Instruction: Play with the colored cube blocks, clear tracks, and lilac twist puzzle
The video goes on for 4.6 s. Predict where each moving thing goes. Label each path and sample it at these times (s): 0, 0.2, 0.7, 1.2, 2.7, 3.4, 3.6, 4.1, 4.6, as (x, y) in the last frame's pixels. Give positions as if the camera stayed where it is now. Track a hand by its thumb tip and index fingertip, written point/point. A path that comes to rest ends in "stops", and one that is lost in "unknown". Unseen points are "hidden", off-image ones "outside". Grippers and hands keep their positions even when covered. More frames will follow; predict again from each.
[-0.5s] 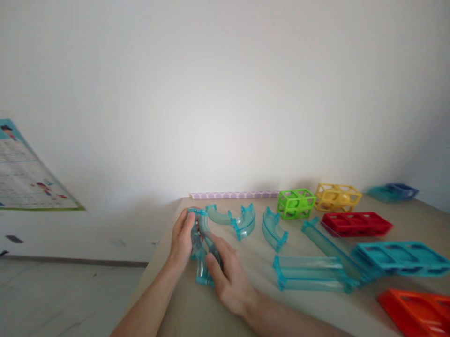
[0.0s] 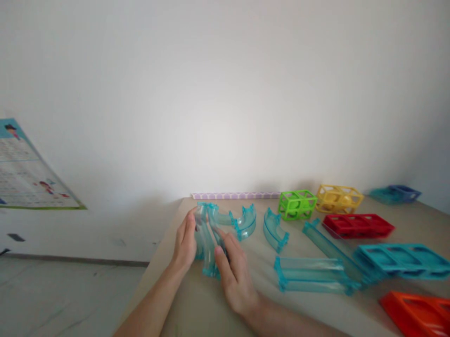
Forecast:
clear blue wavy track: (208, 240) (217, 233) (219, 232) (220, 234) (219, 218) stops
clear blue curved track: (224, 218) (217, 215) (205, 210) (200, 215) (187, 217) (190, 208) (183, 208) (185, 217) (209, 244)
clear blue curved track: (183, 233) (183, 233) (177, 233) (173, 236) (188, 249) (194, 248) (197, 243) (213, 241) (228, 238)
left hand: (194, 215)/(202, 209) (210, 230)/(218, 222) (206, 234)/(211, 220) (207, 233)/(205, 219) (184, 221)/(186, 215) (187, 220)/(180, 218) (183, 214)/(178, 218) (193, 222)/(191, 221) (213, 252)/(209, 257)
right hand: (219, 249)/(215, 229) (223, 242)/(220, 224) (221, 243)/(222, 224) (209, 249)/(219, 227) (213, 270)/(195, 265) (195, 277)/(189, 273) (196, 273)/(203, 267) (221, 234)/(217, 237) (228, 234)/(218, 257)

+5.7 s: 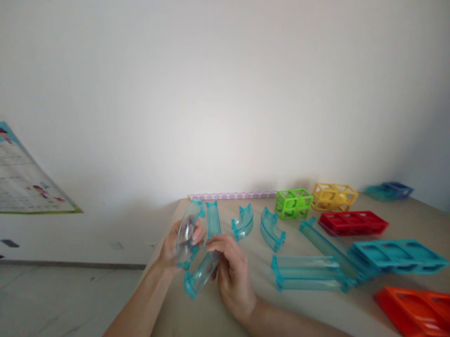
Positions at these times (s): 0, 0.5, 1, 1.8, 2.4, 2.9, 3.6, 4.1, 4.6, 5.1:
clear blue curved track: (186, 233) (202, 252) (182, 234) (190, 245) (195, 250) (192, 244) (198, 250) (199, 257) (200, 258) (189, 239)
clear blue curved track: (202, 273) (209, 275) (214, 274) (200, 263) (204, 265) (195, 270) (211, 262) (210, 262) (210, 261) (192, 237)
left hand: (191, 226)/(197, 228) (209, 243)/(208, 243) (187, 229)/(190, 230) (203, 229)/(207, 227) (207, 238)/(206, 234) (205, 233)/(207, 232) (211, 237)/(210, 230) (211, 233)/(210, 228) (207, 226)/(209, 228) (180, 209)/(189, 215)
right hand: (219, 255)/(206, 256) (219, 259)/(211, 256) (213, 261)/(209, 252) (217, 250)/(216, 253) (203, 253)/(215, 241) (206, 262)/(204, 262) (212, 247)/(207, 263) (212, 246)/(213, 263) (213, 242)/(216, 261) (197, 261)/(205, 248)

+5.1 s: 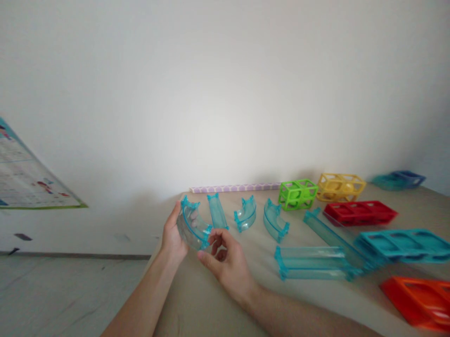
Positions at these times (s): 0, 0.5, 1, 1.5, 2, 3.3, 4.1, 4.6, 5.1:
clear blue curved track: (191, 231) (190, 231) (189, 233) (190, 233) (191, 232) (187, 215) stops
clear blue curved track: (193, 229) (193, 230) (191, 232) (192, 232) (191, 231) (188, 214) stops
lilac twist puzzle: (236, 188) (236, 188) (236, 188) (236, 188) (236, 188) (238, 186) (280, 215) (227, 246) (246, 250)
left hand: (181, 201)/(190, 208) (184, 204)/(191, 211) (185, 205)/(197, 211) (189, 206)/(197, 211) (192, 212)/(191, 209) (246, 186)/(243, 181) (209, 202)/(221, 192) (223, 259)/(234, 256) (222, 275)/(232, 256)
right hand: (199, 253)/(207, 240) (198, 259)/(206, 247) (198, 262)/(208, 246) (198, 264)/(209, 251) (206, 258)/(202, 246) (201, 267)/(190, 261) (205, 240)/(199, 249) (222, 223)/(203, 249) unknown

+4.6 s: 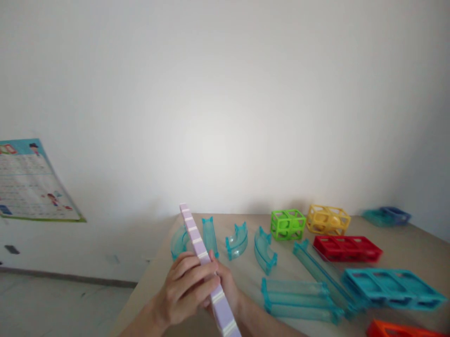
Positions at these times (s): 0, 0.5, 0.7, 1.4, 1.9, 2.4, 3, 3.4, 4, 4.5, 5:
lilac twist puzzle: (207, 270) (220, 273) (204, 284) (192, 294) (191, 294) (187, 293) (196, 292) (199, 289) (204, 293) (181, 296) (202, 294)
left hand: (207, 286)/(218, 284) (204, 301)/(214, 283) (176, 245)/(175, 229) (189, 245)/(204, 256) (188, 251)/(201, 262) (186, 241)/(195, 255) (176, 246)/(181, 235) (186, 259)/(190, 244) (187, 250)/(194, 247) (169, 256)/(185, 245) (178, 256)/(192, 264)

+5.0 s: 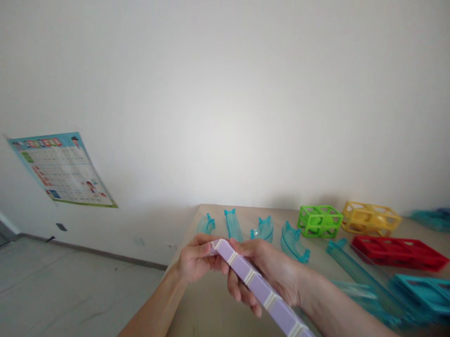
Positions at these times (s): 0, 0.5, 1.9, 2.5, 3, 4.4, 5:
lilac twist puzzle: (256, 284) (256, 289) (250, 279) (246, 281) (247, 284) (260, 291) (243, 270)
left hand: (211, 243)/(224, 252) (210, 258)/(225, 250) (218, 235)/(229, 232) (214, 234)/(218, 251) (218, 234)/(224, 240) (217, 232)/(227, 242) (208, 227)/(216, 236)
right hand: (230, 240)/(220, 271) (232, 257)/(229, 283) (230, 243)/(225, 265) (224, 246)/(224, 267) (223, 247)/(226, 270) (230, 253)/(236, 274) (217, 250)/(221, 265)

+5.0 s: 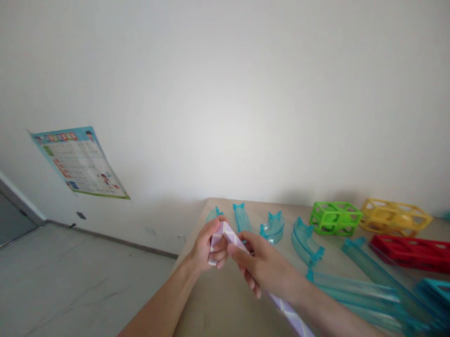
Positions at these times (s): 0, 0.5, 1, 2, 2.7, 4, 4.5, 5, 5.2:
lilac twist puzzle: (255, 264) (256, 279) (247, 289) (266, 287) (243, 263) hidden (272, 179) (290, 187) (281, 190)
left hand: (218, 221)/(227, 230) (217, 232)/(225, 237) (207, 242)/(216, 256) (228, 248)/(235, 252) (243, 240)/(254, 270) (210, 208)/(237, 219) (263, 164)/(283, 180) (270, 176)/(313, 206) (267, 169)/(292, 176)
right hand: (228, 243)/(232, 259) (228, 248)/(230, 267) (227, 267)/(221, 287) (248, 264)/(245, 284) (255, 255)/(254, 284) unknown

